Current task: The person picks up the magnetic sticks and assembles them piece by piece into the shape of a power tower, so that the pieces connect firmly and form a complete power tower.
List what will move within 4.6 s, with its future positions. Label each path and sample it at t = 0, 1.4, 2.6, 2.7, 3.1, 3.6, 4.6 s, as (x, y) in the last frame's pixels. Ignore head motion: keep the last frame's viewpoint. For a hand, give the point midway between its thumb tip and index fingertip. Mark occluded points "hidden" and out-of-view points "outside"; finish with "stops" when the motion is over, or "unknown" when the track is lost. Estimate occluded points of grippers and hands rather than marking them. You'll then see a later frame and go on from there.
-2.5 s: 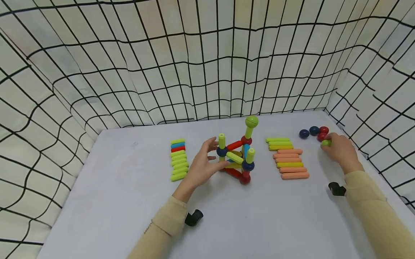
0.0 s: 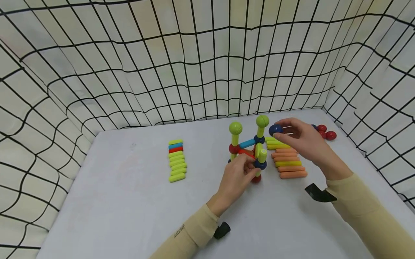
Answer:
green magnetic ball: (235, 128) (226, 134) stops
green magnetic ball: (263, 121) (250, 122) stops
dark blue magnetic ball: (276, 130) (259, 147) stops
long orange magnetic stick: (286, 150) (286, 150) (265, 140) (259, 139) (254, 134) (251, 135) (251, 136)
left hand: (249, 166) (224, 153) stops
right hand: (268, 131) (285, 138) (259, 146) (255, 145) (251, 147) (246, 147) (250, 165)

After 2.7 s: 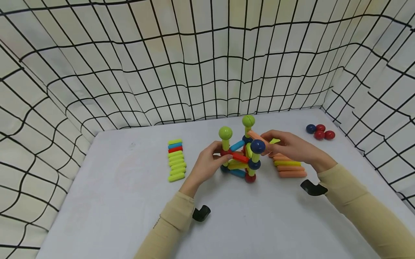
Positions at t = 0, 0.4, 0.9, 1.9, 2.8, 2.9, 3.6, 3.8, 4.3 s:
magnetic stick and ball tower: (241, 154) (241, 154) (241, 154) (241, 155) (238, 146) stops
green magnetic ball: (225, 133) (225, 133) (225, 133) (226, 133) (255, 136) stops
green magnetic ball: (248, 121) (248, 121) (248, 121) (249, 121) (226, 128) stops
dark blue magnetic ball: (258, 147) (258, 147) (258, 147) (258, 147) (248, 113) stops
long orange magnetic stick: (259, 138) (254, 134) (250, 134) (250, 136) (237, 130) stops
long orange magnetic stick: (292, 174) (292, 174) (292, 174) (292, 174) (292, 174) (292, 174) (288, 175) (284, 175) (275, 171)
right hand: (255, 145) (250, 147) (245, 147) (249, 165) (271, 171) (279, 178) (279, 175) (277, 175) (266, 171)

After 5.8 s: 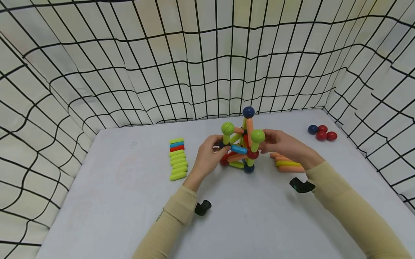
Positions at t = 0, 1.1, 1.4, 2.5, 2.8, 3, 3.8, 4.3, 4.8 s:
green magnetic ball: (258, 136) (251, 110) (250, 110) (245, 112) (245, 113) (245, 113) (244, 115) stops
green magnetic ball: (228, 129) (254, 131) (253, 131) (260, 131) (260, 132) (260, 132) (249, 136) (244, 137) (244, 137)
dark blue magnetic ball: (248, 112) (223, 120) (223, 120) (226, 128) (226, 128) (226, 128) (219, 124) (216, 122) (216, 122)
long orange magnetic stick: (239, 130) (236, 135) (237, 135) (241, 140) (241, 141) (241, 141) (232, 140) hidden hidden
long orange magnetic stick: (250, 128) (237, 125) (237, 125) (237, 131) (237, 131) (237, 131) (232, 130) (230, 128) hidden
long orange magnetic stick: (292, 169) (292, 169) (289, 173) (248, 126) (248, 126) (247, 126) (244, 127) stops
short lime green magnetic stick: (178, 176) (178, 176) (178, 176) (178, 176) (178, 176) (183, 174) (202, 167) (226, 135) (229, 130)
left hand: (220, 143) (215, 140) (215, 137) (220, 144) (220, 144) (210, 151) (195, 164) (216, 133) (221, 130)
right hand: (247, 144) (270, 162) (280, 172) (243, 132) (243, 133) (246, 136) (234, 170) (230, 171) (230, 171)

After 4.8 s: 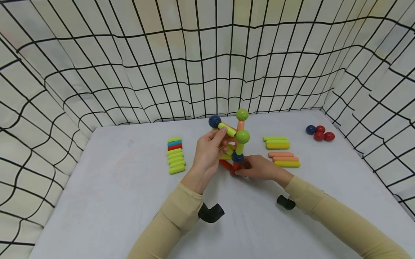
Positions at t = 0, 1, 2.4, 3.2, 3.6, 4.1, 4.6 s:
magnetic stick and ball tower: (231, 145) (229, 144) (238, 151) (237, 150) (233, 149) (223, 153) (224, 150)
green magnetic ball: (242, 115) (242, 115) (234, 121) (233, 119) (233, 119) (241, 138) (242, 139)
green magnetic ball: (243, 137) (242, 137) (257, 138) (256, 136) (252, 138) (210, 149) (209, 143)
dark blue magnetic ball: (215, 122) (215, 122) (225, 146) (224, 143) (218, 140) (215, 122) (221, 119)
long orange magnetic stick: hidden (226, 139) (239, 152) (238, 150) (233, 150) hidden hidden
long orange magnetic stick: (241, 127) (241, 126) (240, 133) (239, 132) (237, 130) (224, 153) (224, 150)
short lime green magnetic stick: (228, 129) (227, 128) (242, 143) (241, 140) (235, 139) (213, 134) (216, 130)
short lime green magnetic stick: (177, 170) hidden (227, 132) (229, 131) (226, 129) (227, 130) (231, 129)
left hand: (220, 129) (171, 169) (216, 130) (215, 129) (210, 150) (188, 148) (202, 167)

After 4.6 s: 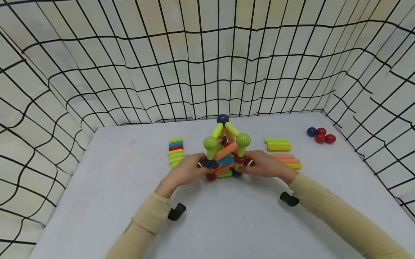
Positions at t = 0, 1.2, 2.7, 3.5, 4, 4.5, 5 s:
magnetic stick and ball tower: (225, 151) (223, 147) (231, 140) (230, 139) (232, 138) stops
green magnetic ball: (243, 140) (235, 142) (244, 132) (247, 128) (251, 125) stops
green magnetic ball: (211, 144) (209, 127) (213, 125) (215, 125) (219, 126) stops
dark blue magnetic ball: (222, 119) (237, 117) (235, 109) (232, 108) stops
long orange magnetic stick: (228, 135) hidden (233, 122) stops
long orange magnetic stick: (226, 151) (220, 144) hidden (230, 137) (234, 137) stops
short lime green magnetic stick: (217, 131) (224, 122) (224, 117) stops
short lime green magnetic stick: (232, 129) (236, 129) (239, 120) (239, 117) stops
short lime green magnetic stick: (175, 165) (198, 161) (228, 128) (230, 126) (235, 126) stops
short lime green magnetic stick: (176, 160) (176, 160) (176, 160) (176, 160) (181, 161) (200, 139) (218, 113)
left hand: (204, 167) (191, 162) (220, 129) (208, 136) (172, 162) (194, 140) (210, 114)
right hand: (229, 167) (223, 169) (230, 159) (233, 155) (243, 156) (238, 142) (238, 141)

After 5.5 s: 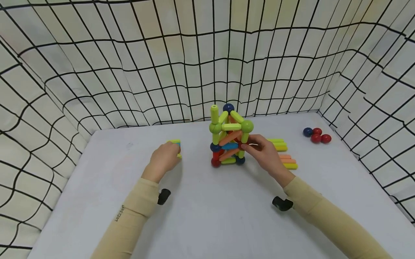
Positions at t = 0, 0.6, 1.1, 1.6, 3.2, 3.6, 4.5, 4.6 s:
green magnetic ball: (247, 126) (247, 126) (247, 126) (247, 126) (233, 134) (223, 134) stops
green magnetic ball: (215, 128) (215, 128) (215, 128) (215, 128) (211, 118) (207, 114) stops
dark blue magnetic ball: (228, 109) (228, 109) (228, 109) (228, 109) (240, 113) stops
long orange magnetic stick: (230, 137) (230, 137) (230, 137) (230, 137) (220, 136) hidden hidden hidden
short lime green magnetic stick: (237, 117) (237, 117) (237, 117) (237, 117) (237, 123) (230, 124) stops
short lime green magnetic stick: (231, 127) (231, 127) (231, 127) (231, 127) (222, 125) hidden hidden hidden
short lime green magnetic stick: (215, 114) (215, 114) (215, 114) (215, 114) (212, 105) (208, 102) stops
short lime green magnetic stick: (178, 155) (207, 115) (229, 97) (229, 97) (242, 101) (238, 102) stops
short lime green magnetic stick: (173, 153) (173, 153) (175, 153) (176, 153) (207, 140) (220, 122) (224, 121) (224, 121)
left hand: (171, 153) (201, 120) (221, 97) (166, 152) (201, 141) (212, 125) (221, 130) (220, 131)
right hand: (234, 141) (234, 142) (235, 141) (233, 142) (223, 161) (215, 161) unknown

